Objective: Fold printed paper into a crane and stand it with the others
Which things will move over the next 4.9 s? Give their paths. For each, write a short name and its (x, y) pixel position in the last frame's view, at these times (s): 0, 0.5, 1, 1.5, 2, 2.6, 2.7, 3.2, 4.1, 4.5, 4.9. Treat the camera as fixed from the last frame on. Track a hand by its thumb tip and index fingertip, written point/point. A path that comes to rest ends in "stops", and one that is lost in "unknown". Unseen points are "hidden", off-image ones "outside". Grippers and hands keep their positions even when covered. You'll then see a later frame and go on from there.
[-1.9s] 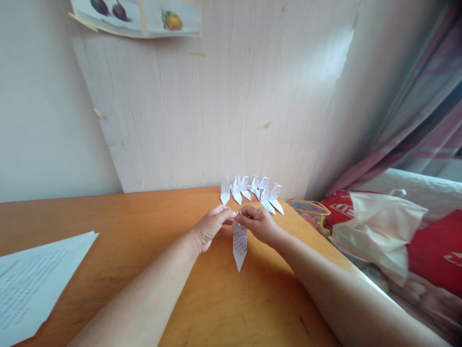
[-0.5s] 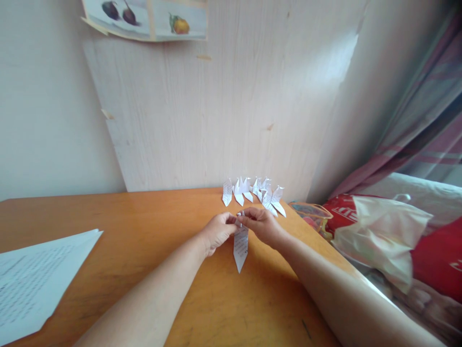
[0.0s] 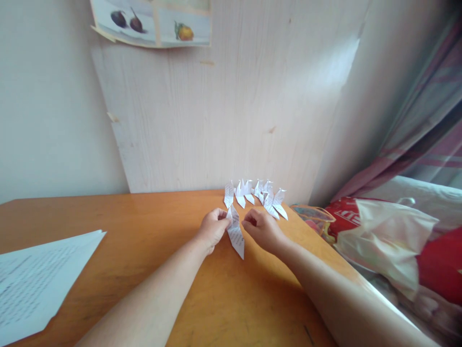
folded paper crane: (235, 232) (230, 220) (253, 207) (257, 208) (256, 204) stops
left hand: (232, 222)/(230, 219) (226, 212)/(223, 210) (232, 217)/(224, 211) (233, 220)/(227, 216) (232, 224)/(229, 220) (231, 225)/(230, 222) (231, 225)/(230, 222) (231, 225)/(230, 223) (230, 228)/(231, 224) (231, 230)/(233, 229) (231, 231)/(233, 235)
right hand: (245, 223)/(248, 227) (242, 235)/(242, 228) (258, 218)/(259, 213) (265, 217)/(263, 218) (255, 223)/(257, 225) (254, 221)/(258, 226) (254, 221)/(258, 227) (253, 222)/(256, 227) (238, 232)/(240, 234) stops

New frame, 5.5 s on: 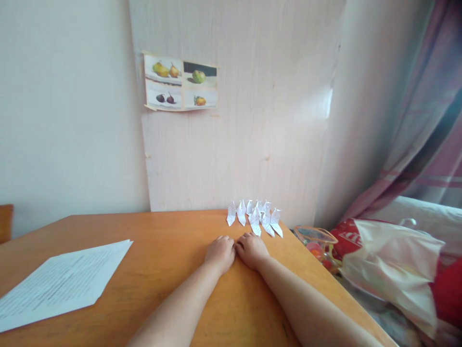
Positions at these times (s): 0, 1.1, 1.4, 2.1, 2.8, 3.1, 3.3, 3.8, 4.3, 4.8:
printed paper sheet: (72, 276) (72, 276) (72, 276) (72, 276) (72, 276) (72, 276) (72, 276) (87, 273) stops
left hand: (233, 247)/(234, 252) (230, 259)/(231, 264) (222, 271)/(223, 276) (182, 303)/(186, 292) (162, 291)/(170, 291) (95, 293)/(104, 284) (86, 292)/(81, 287) (93, 301)/(79, 297) (89, 303)/(83, 297) (85, 314)/(85, 298)

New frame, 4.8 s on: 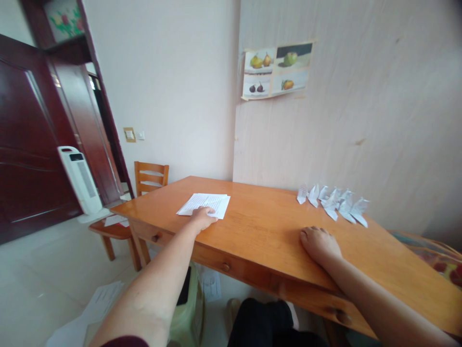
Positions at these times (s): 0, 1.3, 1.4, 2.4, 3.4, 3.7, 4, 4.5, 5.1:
printed paper sheet: (206, 205) (252, 216) (261, 219) (273, 227) (296, 224) (300, 223) (295, 224) (292, 226) (292, 229)
left hand: (217, 220)/(215, 213) (257, 231)/(259, 232) (265, 238)/(269, 240) (279, 236)/(274, 227) (275, 193)/(274, 188) (298, 206)/(299, 203) (306, 232)/(309, 226) (301, 241)/(307, 233) (294, 243)/(302, 232)
right hand: (304, 233)/(305, 238) (304, 232)/(304, 237) (306, 231)/(304, 235) (301, 244)/(296, 246) (324, 228)/(326, 232) (323, 226)/(324, 229) (323, 227)/(323, 228) (309, 233)/(309, 237) (310, 245)/(307, 244)

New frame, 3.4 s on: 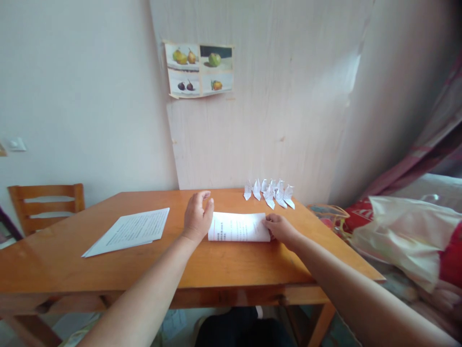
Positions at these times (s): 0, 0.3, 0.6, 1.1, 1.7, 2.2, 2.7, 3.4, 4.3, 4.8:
left hand: (212, 201)/(211, 195) (235, 210)/(237, 207) (246, 234)/(250, 226) (245, 243)/(249, 232) (239, 247)/(246, 233) (239, 246)/(243, 234) (244, 247)/(243, 235) (242, 249)/(244, 235) (238, 248)/(243, 235) (240, 252)/(244, 236)
right hand: (263, 223)/(265, 226) (262, 221)/(264, 224) (263, 222)/(263, 222) (249, 234)/(250, 237) (252, 245)/(250, 244) (254, 246)/(250, 240) stops

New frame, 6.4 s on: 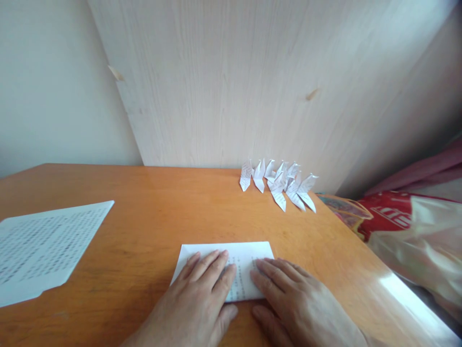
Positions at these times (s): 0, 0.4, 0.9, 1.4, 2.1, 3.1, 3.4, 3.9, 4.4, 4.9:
printed paper sheet: (227, 271) (227, 271) (227, 271) (226, 274) (224, 279) (224, 284) (224, 279) (224, 274) stops
left hand: (228, 305)/(239, 270) (229, 307)/(238, 271) (230, 314)/(239, 270) (235, 325)/(238, 270) outside/(246, 279) unknown
right hand: (261, 304)/(252, 278) (261, 303)/(253, 278) (262, 308)/(254, 284) outside/(257, 281) outside/(258, 279) outside/(257, 295) outside/(276, 298) (256, 269)/(252, 245) (249, 267)/(247, 238) (248, 266)/(247, 238)

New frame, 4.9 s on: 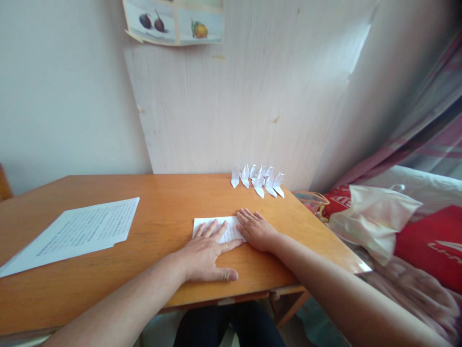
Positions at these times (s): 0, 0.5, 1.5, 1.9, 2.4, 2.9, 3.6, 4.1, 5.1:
left hand: (236, 283)/(239, 240) (229, 281)/(232, 243) (193, 277)/(195, 249) (195, 251)/(197, 239) (229, 229)/(232, 226) (231, 235)/(217, 217) (219, 235)/(211, 218) stops

